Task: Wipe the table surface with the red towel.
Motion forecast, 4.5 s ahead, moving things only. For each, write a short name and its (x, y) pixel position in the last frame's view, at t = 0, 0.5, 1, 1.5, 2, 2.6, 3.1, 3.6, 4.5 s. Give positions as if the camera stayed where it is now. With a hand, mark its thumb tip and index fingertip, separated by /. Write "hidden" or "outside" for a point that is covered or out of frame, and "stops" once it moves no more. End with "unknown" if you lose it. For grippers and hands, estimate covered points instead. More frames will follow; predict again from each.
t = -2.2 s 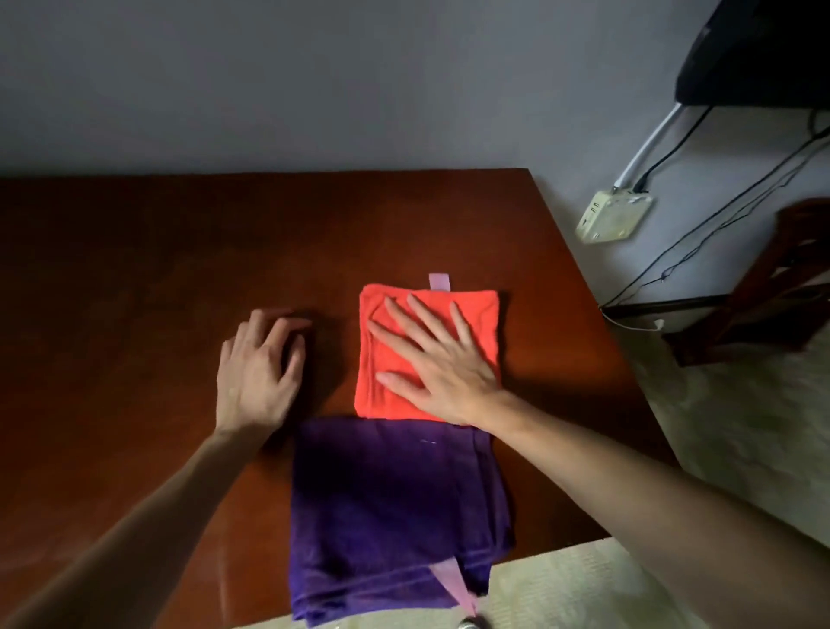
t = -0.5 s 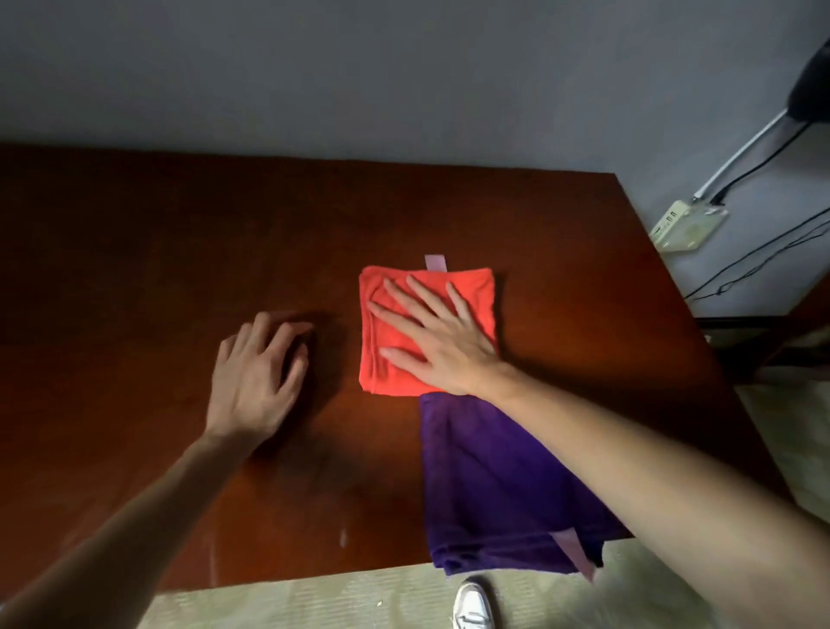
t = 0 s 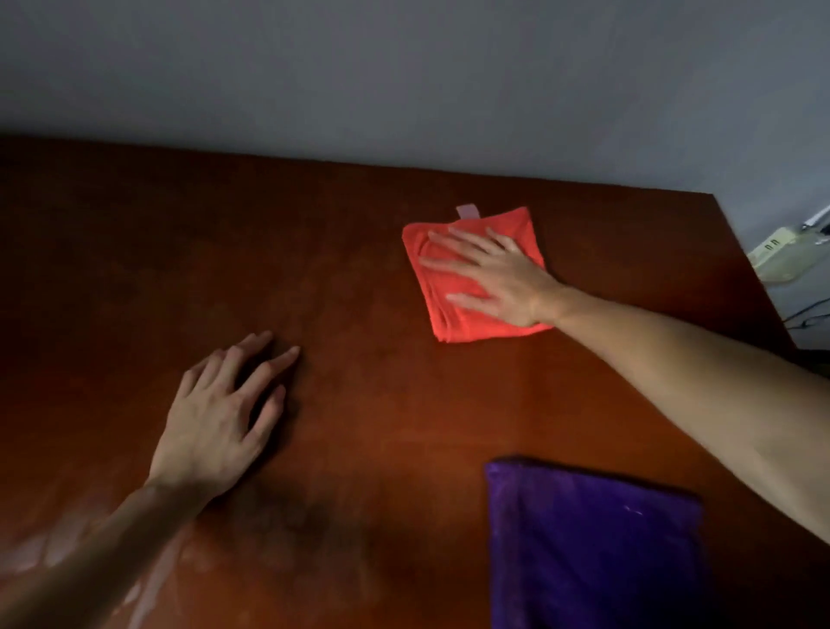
red towel: (477, 276) (472, 204) (380, 429) (351, 504) (351, 234) (355, 239) (193, 577) (238, 349) (244, 254)
left hand: (279, 391)/(292, 353) (282, 386)/(296, 351) (250, 387)/(261, 366) (162, 423)/(184, 379) (169, 414)/(196, 377) (163, 411)/(191, 375) (49, 441)/(80, 401) (34, 426)/(79, 381) (36, 413)/(67, 365)
right hand: (449, 294)/(427, 257) (426, 200)/(429, 169) (318, 450)/(325, 378) (316, 538)/(284, 473) (315, 249)/(303, 216) (297, 231)/(317, 195) (121, 607)/(135, 506) (203, 384)/(189, 333) (180, 257)/(203, 215)

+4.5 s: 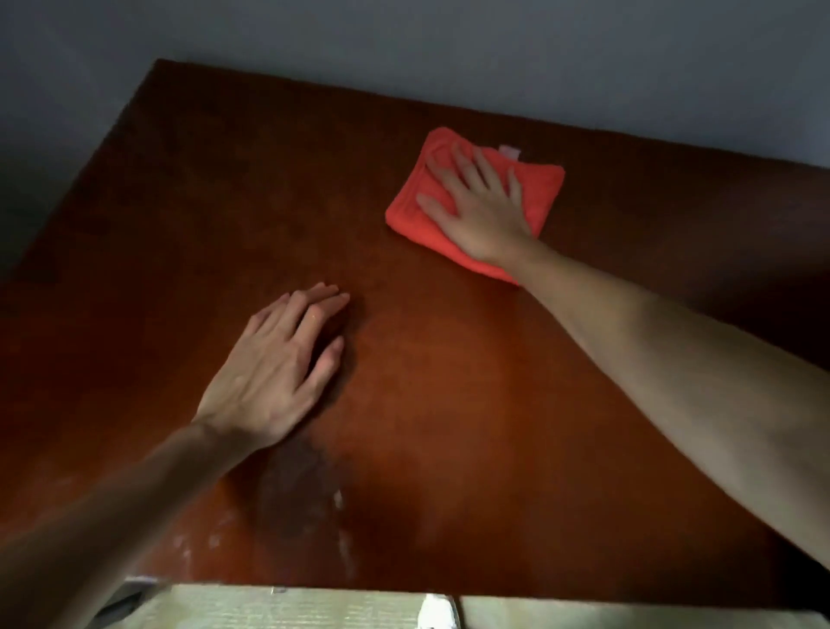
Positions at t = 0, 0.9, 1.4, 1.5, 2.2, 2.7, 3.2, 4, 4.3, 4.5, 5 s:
red towel: (476, 202) (374, 351) (376, 147) (381, 130) (335, 262) (186, 481) (256, 199) (242, 185) (68, 408) outside (137, 189)
left hand: (341, 338)/(346, 296) (195, 376)/(221, 332) (198, 371)/(226, 331) (195, 370)/(226, 331) (170, 363)/(191, 323) (14, 358)/(50, 317) (57, 353)/(88, 316) (32, 333)/(61, 310) outside outside outside
right hand: (421, 199)/(430, 160) (336, 389)/(309, 329) (342, 165)/(325, 131) (338, 140)/(328, 111) (266, 252)/(296, 205) (118, 516)/(112, 425) (224, 227)/(204, 184) (174, 176)/(203, 135) outside/(19, 346) outside (81, 206)/(89, 161)

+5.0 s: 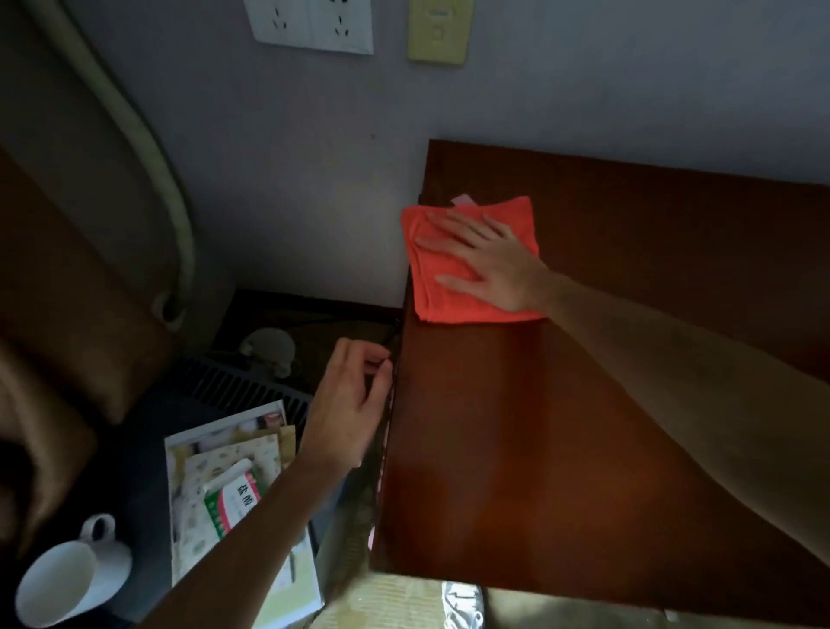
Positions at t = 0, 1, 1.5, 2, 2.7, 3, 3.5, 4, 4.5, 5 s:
red towel: (475, 261) (452, 487) (446, 498) (526, 341) (470, 449) (487, 515) (486, 229) (501, 189) (617, 520) (647, 382)
left hand: (385, 357)/(389, 356) (380, 349)/(376, 339) (452, 450)/(424, 391) (463, 392)/(481, 329) (324, 468)/(323, 448) (370, 461)/(365, 443) (451, 345)/(448, 329) (494, 359)/(491, 330) (491, 382)/(483, 366) (558, 407)/(549, 381)
right hand: (440, 277)/(424, 236) (388, 527)/(385, 442) (488, 439)/(504, 404) (562, 380)/(593, 353) (404, 440)/(419, 372) (419, 534)/(410, 449) (447, 230)/(431, 194) (469, 170)/(477, 142) (558, 532)/(563, 432) (613, 390)/(578, 337)

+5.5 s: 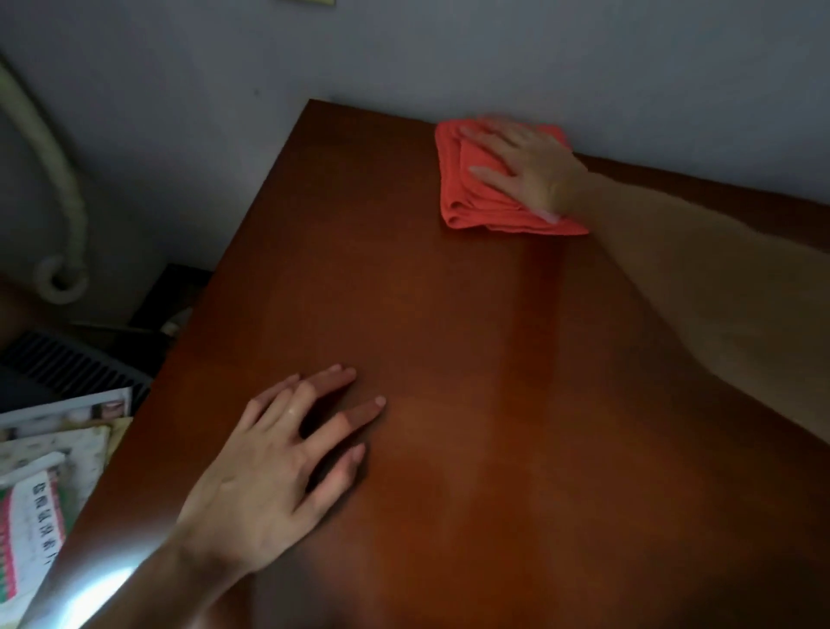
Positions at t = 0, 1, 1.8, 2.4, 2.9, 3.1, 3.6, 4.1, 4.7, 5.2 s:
red towel: (508, 179) (646, 596) (663, 220) outside outside outside outside outside outside outside
left hand: (359, 449)/(378, 403) (504, 482)/(480, 442) (550, 500)/(562, 443) (565, 518)/(554, 471) (758, 511)/(721, 464) (784, 494)/(753, 435) (789, 494)/(766, 429) (819, 500)/(759, 451) outside outside
right hand: (469, 173)/(467, 135) (596, 592)/(558, 499) (642, 205)/(661, 163) outside/(779, 578) (825, 482)/(783, 409) (825, 353)/(781, 299) outside outside outside outside

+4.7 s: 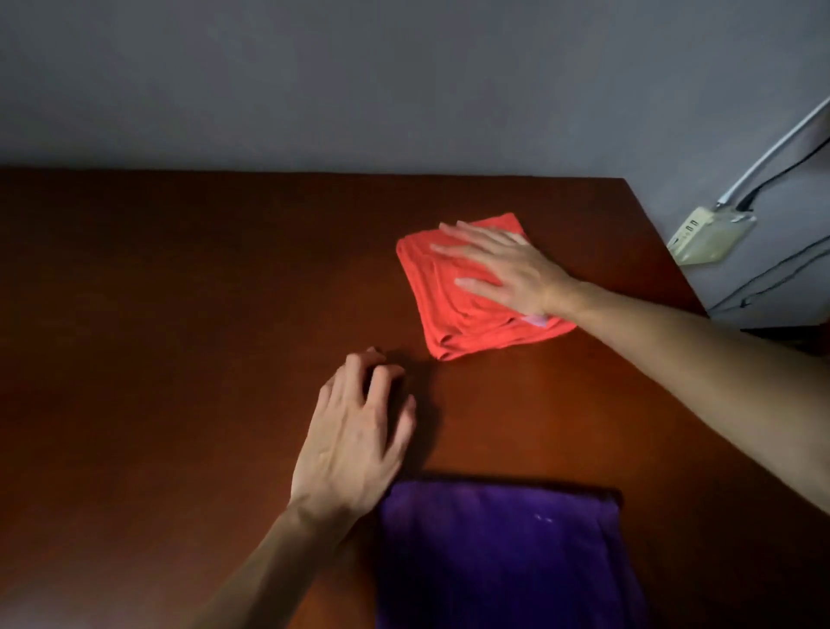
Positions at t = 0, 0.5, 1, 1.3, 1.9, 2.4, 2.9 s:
red towel: (481, 287) (492, 215) (579, 370) (614, 385) (597, 220) (642, 310) (745, 557)
left hand: (409, 401)/(400, 376) (418, 405)/(410, 371) (439, 411)/(404, 374) (543, 403)/(497, 347) (537, 400)/(496, 341) (546, 402)/(497, 339) outside/(568, 568)
right hand: (457, 281)/(436, 244) (468, 203)/(459, 176) (560, 365)/(552, 308) (591, 379)/(569, 324) (581, 211)/(558, 186) (636, 288)/(629, 253) (716, 545)/(697, 465)

